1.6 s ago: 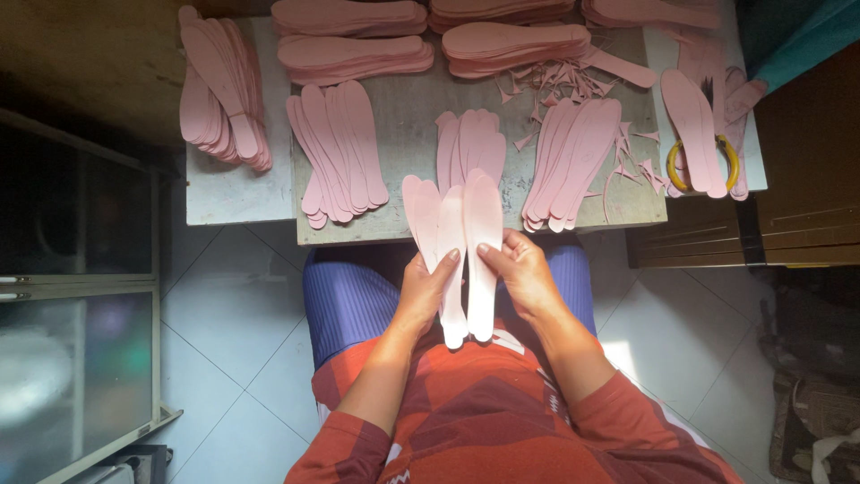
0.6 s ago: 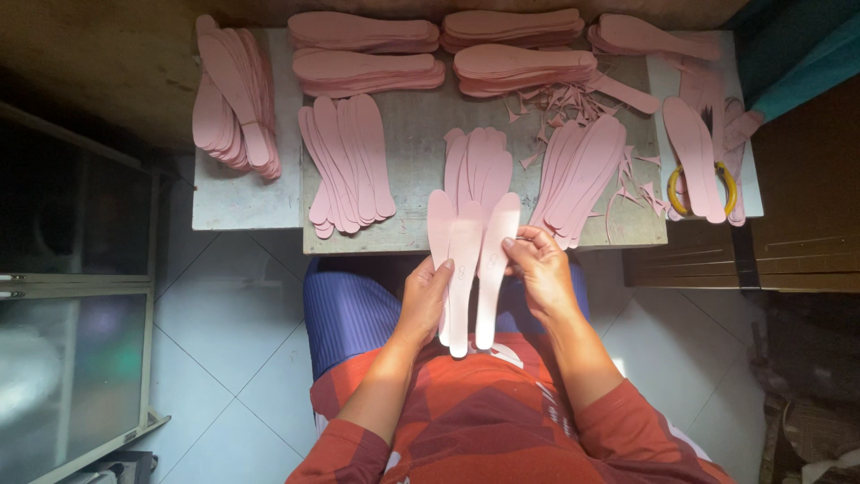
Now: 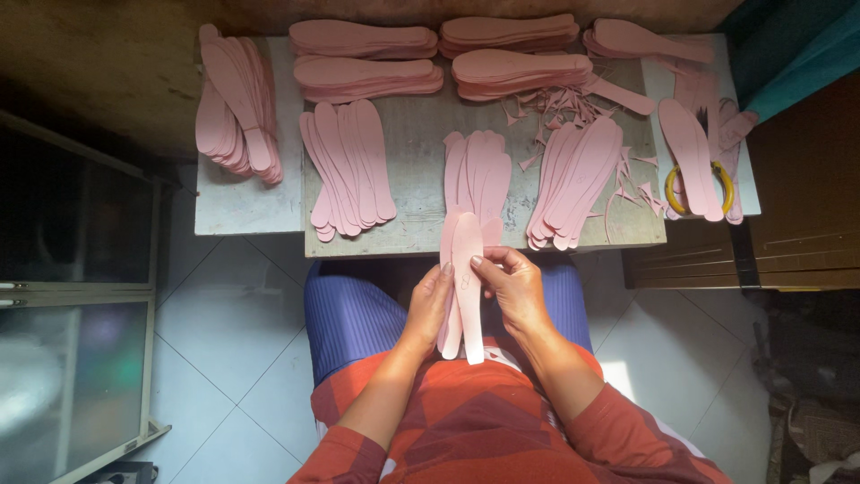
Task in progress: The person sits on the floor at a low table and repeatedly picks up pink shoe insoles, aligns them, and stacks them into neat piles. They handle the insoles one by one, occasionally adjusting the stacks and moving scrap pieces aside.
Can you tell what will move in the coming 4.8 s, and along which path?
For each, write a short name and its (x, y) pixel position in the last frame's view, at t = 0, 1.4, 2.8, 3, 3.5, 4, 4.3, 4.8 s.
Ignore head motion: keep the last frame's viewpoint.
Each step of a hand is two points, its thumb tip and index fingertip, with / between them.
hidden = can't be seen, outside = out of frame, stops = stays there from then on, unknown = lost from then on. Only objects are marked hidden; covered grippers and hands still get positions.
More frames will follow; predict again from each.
bunch of pink insoles: (477, 177) (477, 177) (484, 183) (492, 179) (471, 185) (461, 191) (437, 166) (445, 184)
small bunch of pink insoles: (451, 276) (429, 287) hidden hidden hidden hidden hidden hidden
pink insole: (469, 280) (583, 195) hidden hidden hidden hidden hidden hidden
left hand: (453, 270)/(466, 268) (438, 278)/(440, 276) (489, 212)/(458, 205) (483, 211)/(460, 200) (458, 229)/(441, 188) (476, 226)/(462, 206) (479, 208)/(468, 194) (474, 220)/(460, 191)
right hand: (475, 261)/(476, 256) (603, 180)/(599, 172) (479, 249)/(481, 222) (477, 246)/(474, 220) (500, 180)/(514, 159) (469, 180)/(478, 163) (463, 202)/(470, 184) (454, 193)/(466, 173)

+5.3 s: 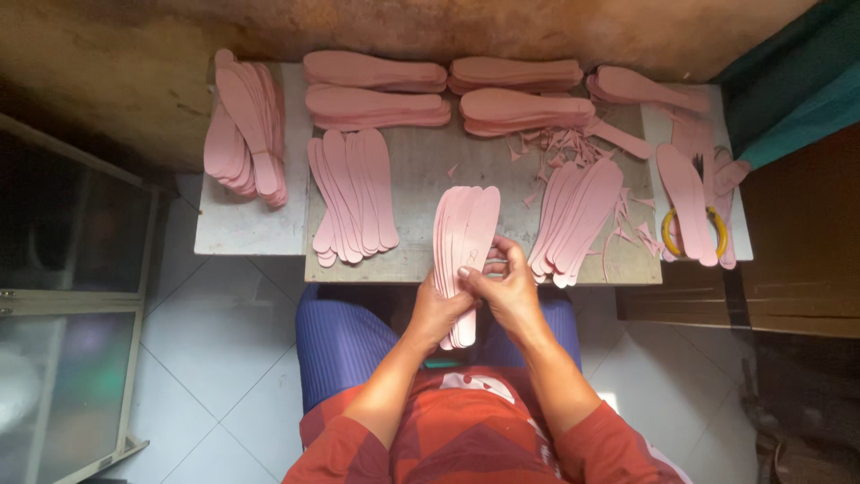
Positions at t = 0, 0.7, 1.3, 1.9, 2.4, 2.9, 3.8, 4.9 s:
bunch of pink insoles: (462, 258) (419, 270) (387, 265) (394, 273) (399, 273) (373, 277) (334, 278) (417, 269)
thin stack of pink insoles: hidden (467, 276) (451, 248) (438, 278) (456, 276) (454, 264) (377, 199) (407, 188)
left hand: (476, 292)/(470, 266) (440, 295)/(433, 274) (392, 281)/(400, 281) (410, 287)/(401, 275) (416, 295)/(404, 276) (403, 286)/(390, 286) (362, 284)/(355, 284) (440, 292)/(431, 276)
right hand: (464, 273)/(488, 238) (471, 281)/(468, 271) (454, 249)/(451, 248) (440, 283)/(440, 267) (453, 275)/(446, 266) (449, 271)/(446, 265) (394, 237)/(407, 202) (452, 269)/(452, 255)

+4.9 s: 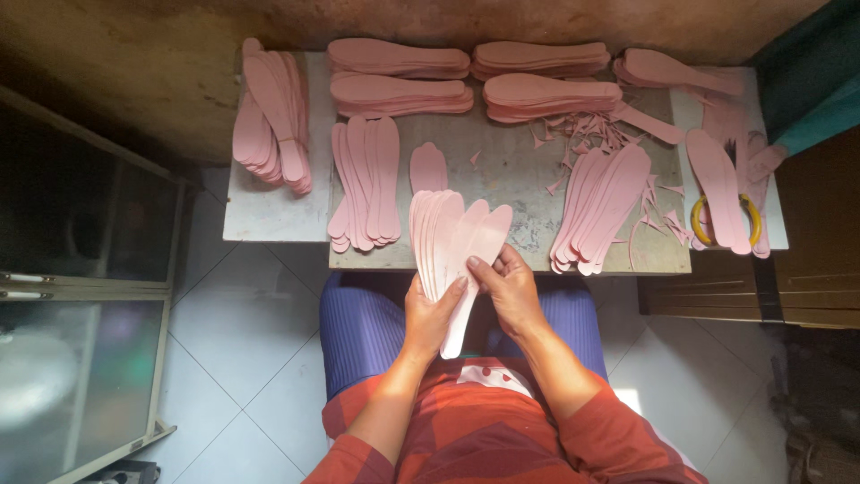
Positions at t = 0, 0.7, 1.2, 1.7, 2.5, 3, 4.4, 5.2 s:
bunch of pink insoles: (438, 258) (444, 264) (440, 265) (428, 266) (431, 270) (425, 270) (450, 268) (444, 266)
thin stack of pink insoles: (481, 255) (517, 272) (502, 272) (508, 274) (505, 276) (504, 238) (491, 193) (491, 193)
left hand: (461, 281)/(451, 265) (456, 280)/(456, 269) (470, 285)/(453, 269) (435, 278)/(441, 267) (466, 285)/(446, 268) (438, 279)/(437, 273) (470, 289)/(459, 274) (454, 281)/(455, 268)
right hand: (473, 258)/(473, 244) (498, 263)/(487, 258) (483, 269)/(473, 261) (499, 268)/(488, 262) (498, 265)/(483, 254) (494, 240)/(485, 228) (489, 261)/(483, 253) (506, 255)/(494, 247)

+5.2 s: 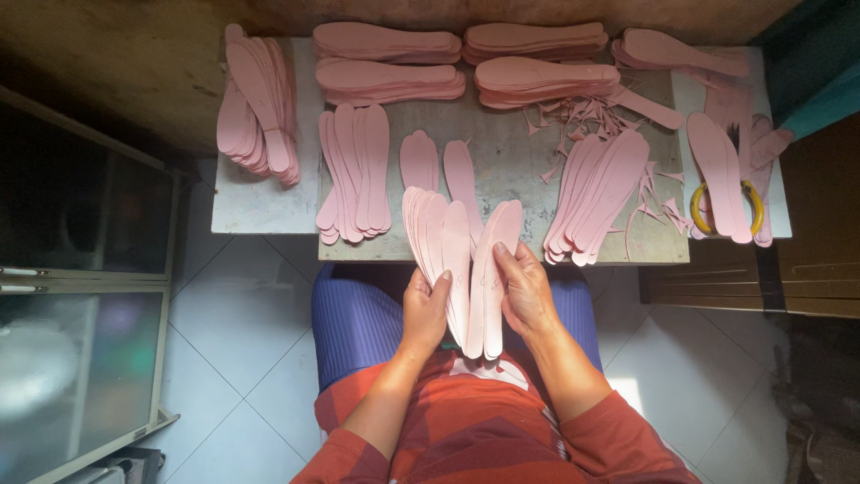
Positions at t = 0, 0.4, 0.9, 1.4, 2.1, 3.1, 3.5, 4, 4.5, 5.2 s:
bunch of pink insoles: (438, 258) (415, 262) (402, 262) (422, 261) (432, 265) (467, 267) (455, 264) stops
fanned pile of pink insoles: (595, 195) (595, 195) (595, 195) (595, 195) (649, 180) (649, 189) stops
thin stack of pink insoles: (492, 273) (481, 279) (516, 208) (501, 189) stops
thin stack of pink insoles: hidden hidden hidden hidden hidden (503, 280) (503, 272) (520, 276) (508, 280) (506, 284)
left hand: (448, 273)/(450, 260) (432, 267)/(430, 265) (413, 270)/(419, 266) (429, 276)/(436, 269) (435, 282)/(449, 270) (481, 284)/(474, 268) (478, 284)/(461, 267) (466, 276)/(475, 265) (471, 279)/(475, 267) (478, 284)/(472, 276)
right hand: (500, 246)/(489, 239) (487, 250)/(474, 246) (516, 196)/(511, 161) (508, 186)/(523, 155) (621, 210)/(627, 173) (498, 273)/(498, 257) (511, 269)/(508, 257) (525, 260)/(519, 252) (516, 266)/(506, 258) (518, 265)/(509, 250)

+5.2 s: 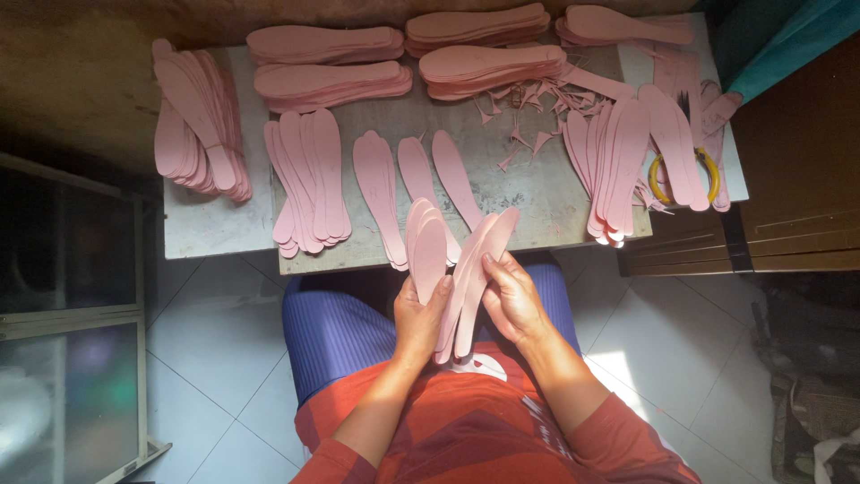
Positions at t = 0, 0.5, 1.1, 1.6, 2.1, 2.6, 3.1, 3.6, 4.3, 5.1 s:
bunch of pink insoles: (427, 266) (430, 272) (443, 264) (477, 309) (486, 274) (487, 276) (483, 266) (559, 191) (583, 168) (583, 168)
fanned pile of pink insoles: (605, 167) (605, 167) (605, 167) (605, 167) (605, 167) (599, 157) (568, 148) (643, 162) (612, 223) (479, 270)
thin stack of pink insoles: (473, 278) (511, 232) (509, 191) (509, 191) (509, 191) (509, 191) (509, 191) (509, 191) (490, 178) (525, 188)
left hand: (449, 280)/(443, 272) (429, 276)/(442, 272) (446, 280)/(441, 269) (471, 321)/(479, 311) (462, 297)/(472, 296) (465, 299)/(472, 298) (460, 289)/(466, 286) (544, 209)/(528, 201) (531, 222)/(509, 174) (492, 300)/(502, 304)
right hand: (486, 256)/(476, 243) (504, 220)/(510, 193) (485, 211)/(485, 189) (464, 247)/(478, 225) (632, 212)/(644, 216) (563, 213)/(602, 214) (562, 212)/(591, 189) (613, 231)/(638, 215) (586, 287)/(592, 261) (516, 323)/(512, 313)

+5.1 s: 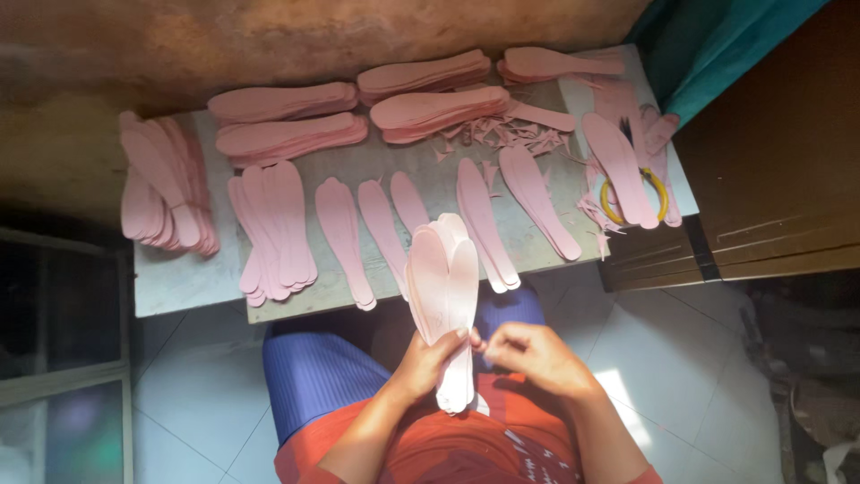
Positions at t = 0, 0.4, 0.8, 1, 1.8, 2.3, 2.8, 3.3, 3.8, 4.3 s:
fanned pile of pink insoles: (445, 302) (441, 349) (438, 349) (456, 363) (456, 353) (415, 312) (410, 311) (418, 311) stops
left hand: (462, 330)/(474, 333) (430, 362)/(436, 311) (463, 361)/(455, 323) (474, 388)/(474, 340) (471, 365)/(472, 349) (426, 332)/(422, 308) (430, 331)/(416, 307) (429, 333)/(419, 311) stops
right hand: (490, 351)/(488, 340) (437, 288)/(443, 234) (434, 289)/(439, 247) (452, 272)/(470, 278) (451, 281)/(471, 250) (438, 308)/(439, 297) (444, 302)/(440, 295) (451, 300)/(449, 293) (449, 303)/(446, 296) (455, 299)/(452, 291)

